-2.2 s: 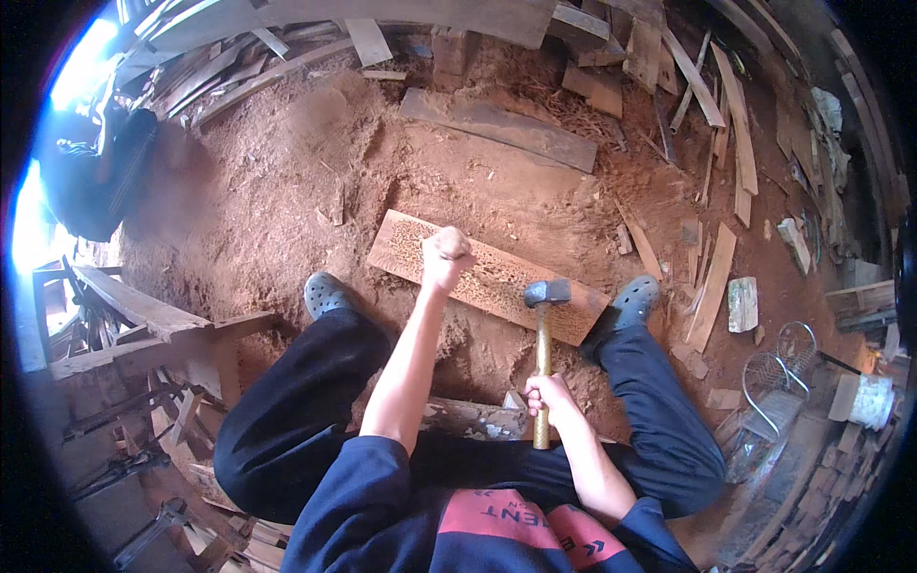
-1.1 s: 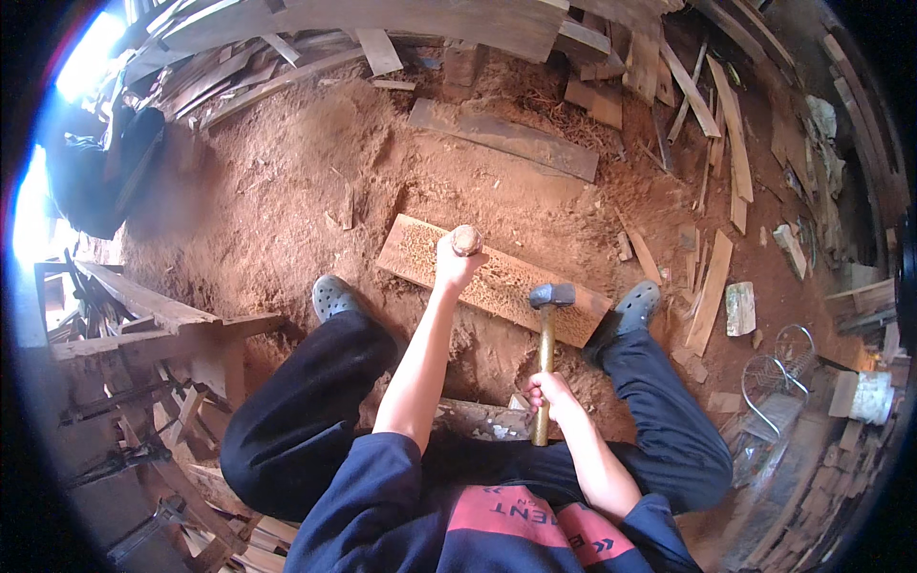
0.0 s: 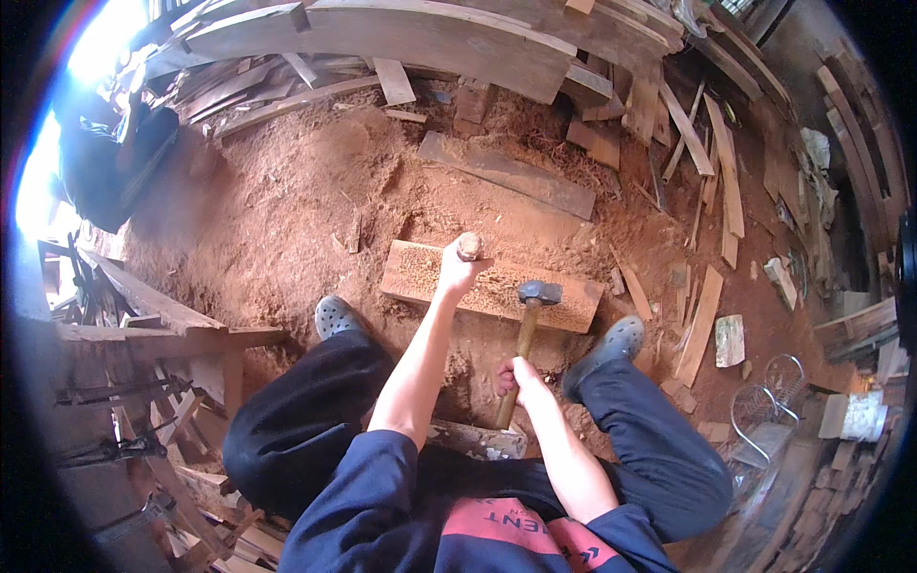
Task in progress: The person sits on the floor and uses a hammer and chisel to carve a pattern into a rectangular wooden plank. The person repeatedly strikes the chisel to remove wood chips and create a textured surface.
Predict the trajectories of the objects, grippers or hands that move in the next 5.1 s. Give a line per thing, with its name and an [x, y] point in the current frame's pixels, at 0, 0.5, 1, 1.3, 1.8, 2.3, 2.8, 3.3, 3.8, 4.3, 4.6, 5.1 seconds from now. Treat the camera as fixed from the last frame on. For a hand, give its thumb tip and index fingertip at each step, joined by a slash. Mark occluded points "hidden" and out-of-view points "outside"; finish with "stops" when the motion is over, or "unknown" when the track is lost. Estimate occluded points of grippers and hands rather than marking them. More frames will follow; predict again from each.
steel hammer with yellowish wooden handle: [527, 334] [525, 337] [526, 335] [527, 350] [539, 333] [543, 308] [510, 308] [570, 326] [694, 321] [642, 288] [498, 307] [645, 344]
chisel with round wooden handle: [468, 251] [487, 273] [452, 256] [571, 263] [469, 278] [463, 269] [456, 273] [468, 272] [466, 273] [463, 272] [458, 270] [469, 272]
left hand: [494, 260]/[481, 250] [498, 275]/[493, 271] [484, 263]/[476, 260] [576, 273]/[572, 250] [495, 281]/[478, 278] [494, 279]/[474, 270] [476, 276]/[470, 270] [489, 276]/[477, 271] stops
right hand: [504, 365]/[503, 371] [502, 376]/[502, 383] [505, 379]/[511, 380] [507, 378]/[515, 380] [518, 369]/[527, 368] [531, 376]/[542, 372] [517, 369]/[528, 364] [535, 355]/[542, 355] [553, 346]/[570, 348] [559, 349]/[570, 349] [524, 356]/[527, 354] [540, 345]/[555, 345]

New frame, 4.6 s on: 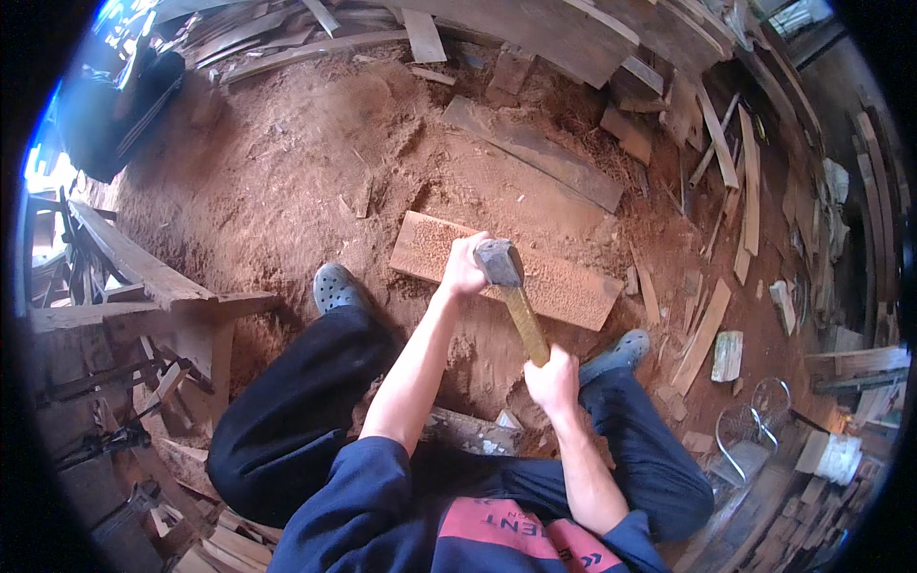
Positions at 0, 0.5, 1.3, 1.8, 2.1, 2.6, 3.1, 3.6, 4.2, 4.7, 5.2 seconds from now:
steel hammer with yellowish wooden handle: [517, 302] [670, 369] [547, 333] [542, 340] [538, 340] [538, 339] [541, 340] [539, 338] [541, 337] [560, 332] [537, 313]
chisel with round wooden handle: [477, 255] [488, 258] [484, 257] [441, 233] [441, 237] [478, 258] [447, 237] [463, 234] [475, 233] [494, 259] [495, 274]
left hand: [502, 264]/[496, 255] [504, 267]/[495, 258] [502, 269]/[494, 256] [464, 244]/[452, 228] [464, 244]/[452, 233] [491, 264]/[487, 259] [472, 244]/[461, 237] [487, 244]/[482, 238] [497, 240]/[486, 232] [504, 267]/[499, 256] [512, 284]/[506, 269]
right hand: [539, 358]/[542, 355] [563, 354]/[579, 356] [535, 386]/[540, 383] [527, 389]/[532, 385] [524, 388]/[525, 392] [527, 388]/[529, 390] [529, 388]/[532, 391] [529, 387]/[531, 389] [528, 386]/[533, 386] [543, 385]/[549, 382] [548, 373]/[556, 367]

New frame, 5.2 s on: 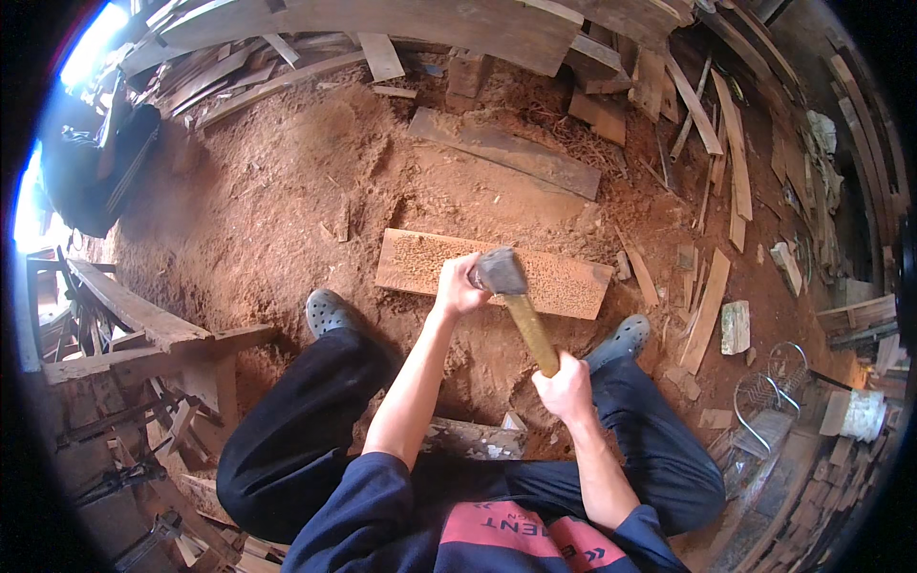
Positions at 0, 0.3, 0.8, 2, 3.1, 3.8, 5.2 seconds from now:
steel hammer with yellowish wooden handle: [521, 311] [542, 312] [619, 356] [670, 343] [567, 319] [550, 339] [547, 340]
chisel with round wooden handle: [477, 276] [478, 273] [477, 270] [472, 272] [468, 276] [414, 255] [458, 258]
left hand: [495, 285]/[487, 270] [489, 281]/[481, 269] [489, 276]/[480, 266] [483, 280]/[477, 269] [483, 280]/[471, 276] [429, 250]/[418, 240] [467, 269]/[464, 256]
right hand: [540, 370]/[549, 363] [537, 377]/[545, 372] [548, 369]/[557, 370] [565, 363]/[579, 364] [560, 375]/[567, 374] [552, 383]/[555, 387] [547, 382]/[549, 387]

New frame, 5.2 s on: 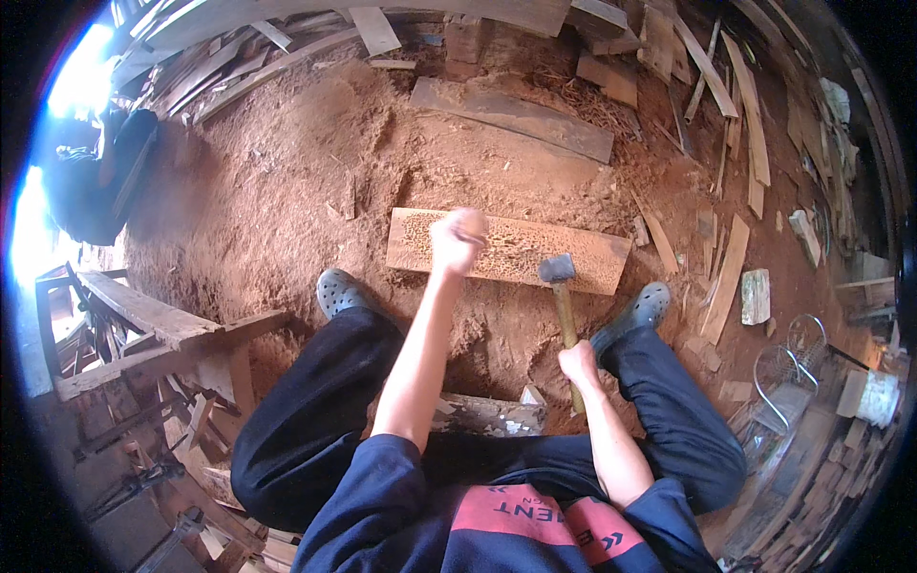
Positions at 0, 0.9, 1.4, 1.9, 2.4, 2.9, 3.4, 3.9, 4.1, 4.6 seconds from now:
steel hammer with yellowish wooden handle: [565, 309] [563, 320] [562, 314] [561, 311] [612, 287] [532, 280] [715, 336] [564, 304] [681, 314] [637, 284]
chisel with round wooden handle: [467, 229] [545, 275] [535, 269] [536, 267] [529, 238] [512, 221] [521, 228] [532, 229] [532, 237] [533, 237]
left hand: [477, 240]/[473, 227] [563, 299]/[563, 277] [559, 282]/[552, 266] [557, 276]/[548, 261] [547, 239]/[538, 231] [537, 233]/[520, 228] [546, 233]/[530, 226] [544, 238]/[535, 230] stops
right hand: [565, 354]/[567, 358] [560, 356]/[561, 361] [561, 356]/[562, 359] [560, 356]/[563, 356] [588, 348]/[595, 344] [569, 336]/[575, 324] [621, 337]/[633, 350] [594, 350]/[600, 340] [602, 347]/[614, 350] [600, 359]/[610, 361]

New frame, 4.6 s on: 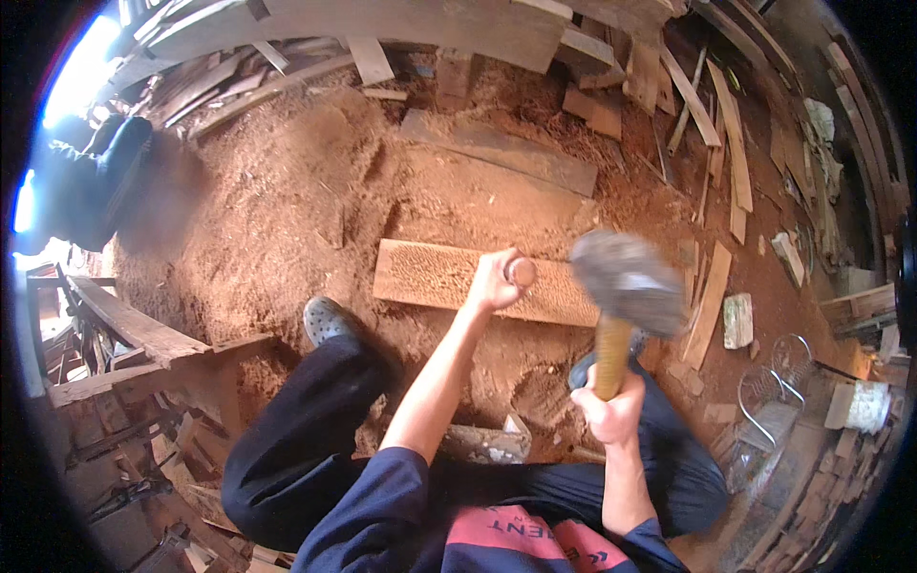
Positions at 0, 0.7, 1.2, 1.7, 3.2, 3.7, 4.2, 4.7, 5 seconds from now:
steel hammer with yellowish wooden handle: [618, 318] [714, 341] [554, 323] [557, 339] [554, 344] [548, 333] [546, 344] [555, 336] [615, 329]
chisel with round wooden handle: [517, 272] [514, 277] [514, 276] [515, 280] [470, 241] [588, 372] [506, 283] [517, 293] [546, 307]
left hand: [530, 275]/[523, 267] [525, 281]/[520, 272] [527, 281]/[521, 272] [526, 280]/[522, 274] [498, 249]/[487, 243] [597, 393]/[606, 376] [538, 284]/[518, 285] [546, 299]/[533, 294] [562, 318]/[553, 304]
right hand: [582, 390]/[591, 392] [614, 377]/[632, 379] [548, 385]/[552, 379] [550, 386]/[549, 388] [545, 387]/[545, 392] [539, 392]/[540, 396] [531, 387]/[536, 393] [539, 384]/[546, 381] [577, 394]/[590, 389]

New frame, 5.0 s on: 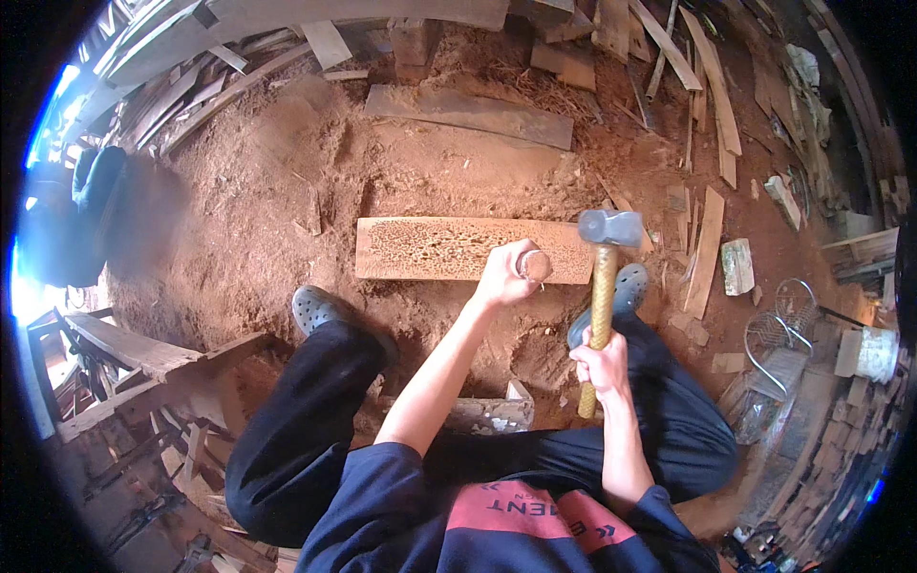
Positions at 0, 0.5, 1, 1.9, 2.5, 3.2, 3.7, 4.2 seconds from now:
steel hammer with yellowish wooden handle: [605, 281] [581, 297] [686, 359] [578, 294] [570, 302] [573, 304] [563, 311] [561, 311]
chisel with round wooden handle: [530, 265] [519, 254] [524, 254] [525, 254] [523, 260] [521, 257] [522, 255] [473, 221]
left hand: [548, 274]/[537, 261] [538, 266]/[529, 252] [542, 262]/[529, 256] [536, 261]/[532, 248] [534, 265]/[530, 251] [532, 268]/[527, 256] [534, 268]/[529, 255] [495, 227]/[481, 215]
right hand: [573, 352]/[586, 346] [564, 377]/[575, 372] [588, 373]/[606, 374] [570, 367]/[579, 361] [568, 370]/[576, 365] [565, 371]/[570, 367] [547, 363]/[556, 357] [539, 360]/[549, 359]

